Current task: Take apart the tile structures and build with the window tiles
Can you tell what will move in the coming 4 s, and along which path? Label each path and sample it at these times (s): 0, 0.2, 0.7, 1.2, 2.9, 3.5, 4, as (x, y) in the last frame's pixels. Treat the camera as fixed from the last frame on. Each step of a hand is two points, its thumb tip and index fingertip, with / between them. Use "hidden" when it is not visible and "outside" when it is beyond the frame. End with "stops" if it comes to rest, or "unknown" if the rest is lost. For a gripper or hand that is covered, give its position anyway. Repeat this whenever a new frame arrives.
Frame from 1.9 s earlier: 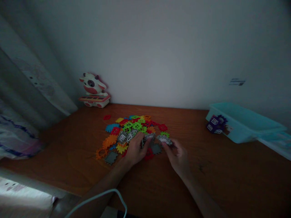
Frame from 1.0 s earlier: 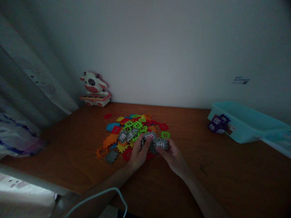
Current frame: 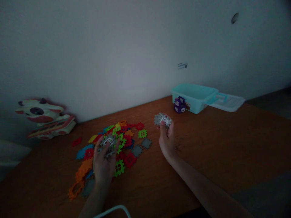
grey window tile: (109, 144) (125, 149) (111, 150) (105, 145) hidden hidden hidden
grey window tile: (164, 121) (157, 125) hidden hidden hidden hidden hidden
purple window tile structure: (180, 105) (180, 105) (180, 105) (180, 105) (165, 119) (135, 154) (133, 153)
left hand: (109, 142)/(104, 137) (115, 143)/(122, 139) (111, 144)/(107, 137) (108, 142)/(98, 134) (139, 160)/(142, 155) (140, 164)/(135, 143) (133, 156)/(135, 143)
right hand: (163, 122)/(165, 115) (155, 134)/(156, 122) (139, 149)/(135, 133) (144, 140)/(142, 131) (159, 127)/(166, 115) (144, 153)/(143, 156) (142, 153)/(136, 151)

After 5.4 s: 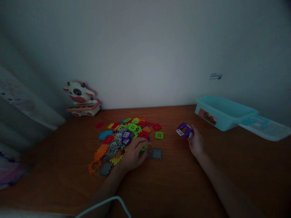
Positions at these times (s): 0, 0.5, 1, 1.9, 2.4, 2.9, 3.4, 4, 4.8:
purple window tile structure: (185, 131) (158, 151) (161, 151) (161, 153) (168, 143) (163, 149) (165, 151) (161, 153) (155, 153)
left hand: (146, 149)/(150, 144) (157, 165)/(156, 145) (160, 163)/(156, 144) (165, 168)/(163, 154) (163, 167)/(164, 157) (161, 158)/(158, 148) (160, 157)/(162, 157) (157, 150)/(159, 152) (156, 151)/(154, 140)
right hand: (191, 124)/(187, 125) (155, 157)/(154, 147) (165, 156)/(157, 142) (158, 152)/(153, 143) (168, 134)/(164, 134) (161, 144)/(160, 144) unknown

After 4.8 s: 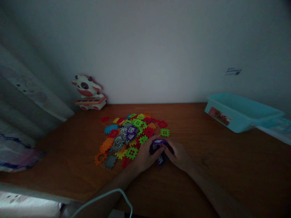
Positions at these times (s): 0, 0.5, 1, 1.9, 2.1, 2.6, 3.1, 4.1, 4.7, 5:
purple window tile structure: (160, 151) (161, 155) (163, 152) (162, 148) (160, 147) (153, 142) (163, 149) (157, 140) stops
left hand: (162, 148)/(160, 137) (159, 144)/(163, 140) (157, 141)/(159, 145) (156, 138)/(158, 139) (154, 136)/(156, 138) (151, 134)/(155, 136) (160, 144)/(158, 137) (155, 142)/(153, 133) (152, 139)/(151, 133) (152, 139)/(151, 133)
right hand: (164, 146)/(159, 140) (163, 145)/(160, 146) (170, 138)/(168, 145) (168, 138)/(167, 131) (165, 142)/(164, 133) (160, 150)/(154, 139) (165, 143)/(160, 138) (161, 144)/(159, 138) (163, 144)/(160, 140) (163, 143)/(160, 140)

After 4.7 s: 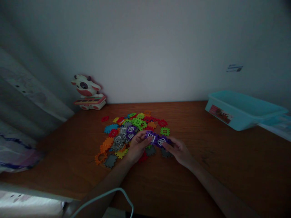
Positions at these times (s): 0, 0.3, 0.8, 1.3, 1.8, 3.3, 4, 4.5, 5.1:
purple window tile: hidden hidden (172, 146) (172, 146) (172, 146) (172, 146) (177, 150) (186, 177) (198, 165)
purple window tile: hidden hidden (181, 126) (174, 128) (163, 139) hidden hidden hidden hidden
purple window tile: hidden hidden (134, 125) (153, 140) (154, 144) (139, 128) (131, 129) stops
left hand: (152, 138)/(150, 132) (152, 138)/(150, 132) (135, 126)/(131, 123) (147, 131)/(153, 132) (155, 141)/(156, 134) (143, 134)/(144, 127) (150, 154)/(155, 151) (157, 181)/(162, 181) (152, 175)/(157, 174)
right hand: (163, 143)/(160, 139) (163, 142)/(160, 139) (182, 128)/(180, 128) (175, 137)/(174, 125) (164, 143)/(163, 133) (166, 142)/(165, 139) (177, 157)/(176, 147) (182, 186)/(182, 171) (192, 169)/(196, 160)

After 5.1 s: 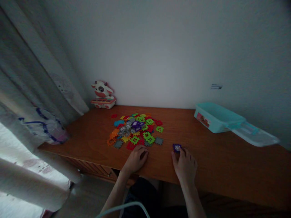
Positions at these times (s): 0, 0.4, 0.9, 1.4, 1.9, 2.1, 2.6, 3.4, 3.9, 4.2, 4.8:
purple window tile: (177, 148) (185, 137) (148, 122) (148, 122) (148, 122) (148, 122) (148, 122) (148, 122) (148, 122) (148, 122) (156, 124)
left hand: (147, 152)/(150, 153) (147, 153)/(150, 154) (151, 156)/(154, 151) (149, 144)/(151, 143) (152, 139)/(154, 138) (151, 137)/(153, 133) (150, 135)/(152, 131) (151, 136)/(153, 134) (150, 134)/(152, 132) (145, 129)/(146, 124) (146, 129)/(149, 126)
right hand: (174, 152)/(178, 148) (182, 136)/(186, 139) (159, 128)/(162, 126) (155, 129)/(156, 127) (163, 125)/(161, 126) (160, 128)/(159, 128) (156, 132)/(154, 130) (155, 134)/(153, 132) (155, 133)/(153, 131) (155, 133)/(152, 130) (157, 132)/(155, 127)

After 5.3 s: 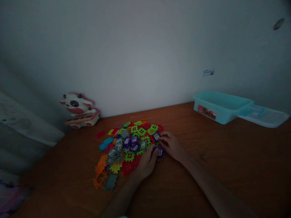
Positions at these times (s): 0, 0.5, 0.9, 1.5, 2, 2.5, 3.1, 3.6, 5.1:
purple window tile: (156, 137) (159, 136) (165, 135) (159, 139) (153, 137) (151, 135) (147, 136) (149, 135) (135, 134)
purple window tile: (160, 153) (150, 145) (151, 146) (152, 146) (154, 150) (157, 152) (156, 156) (153, 148) (153, 145)
left hand: (157, 148)/(160, 150) (155, 144)/(152, 144) (155, 145)/(154, 146) (154, 143)/(156, 147) (159, 148)/(159, 152) (160, 152)/(161, 157) (158, 153)/(160, 155) (155, 145)/(157, 145) (155, 141)/(157, 147)
right hand: (161, 142)/(157, 140) (163, 138)/(160, 134) (167, 131)/(167, 129) (161, 135)/(159, 133) (161, 135)/(159, 135) (159, 137)/(158, 137) (158, 138)/(158, 136) (160, 134)/(159, 135) (158, 138)/(160, 143)

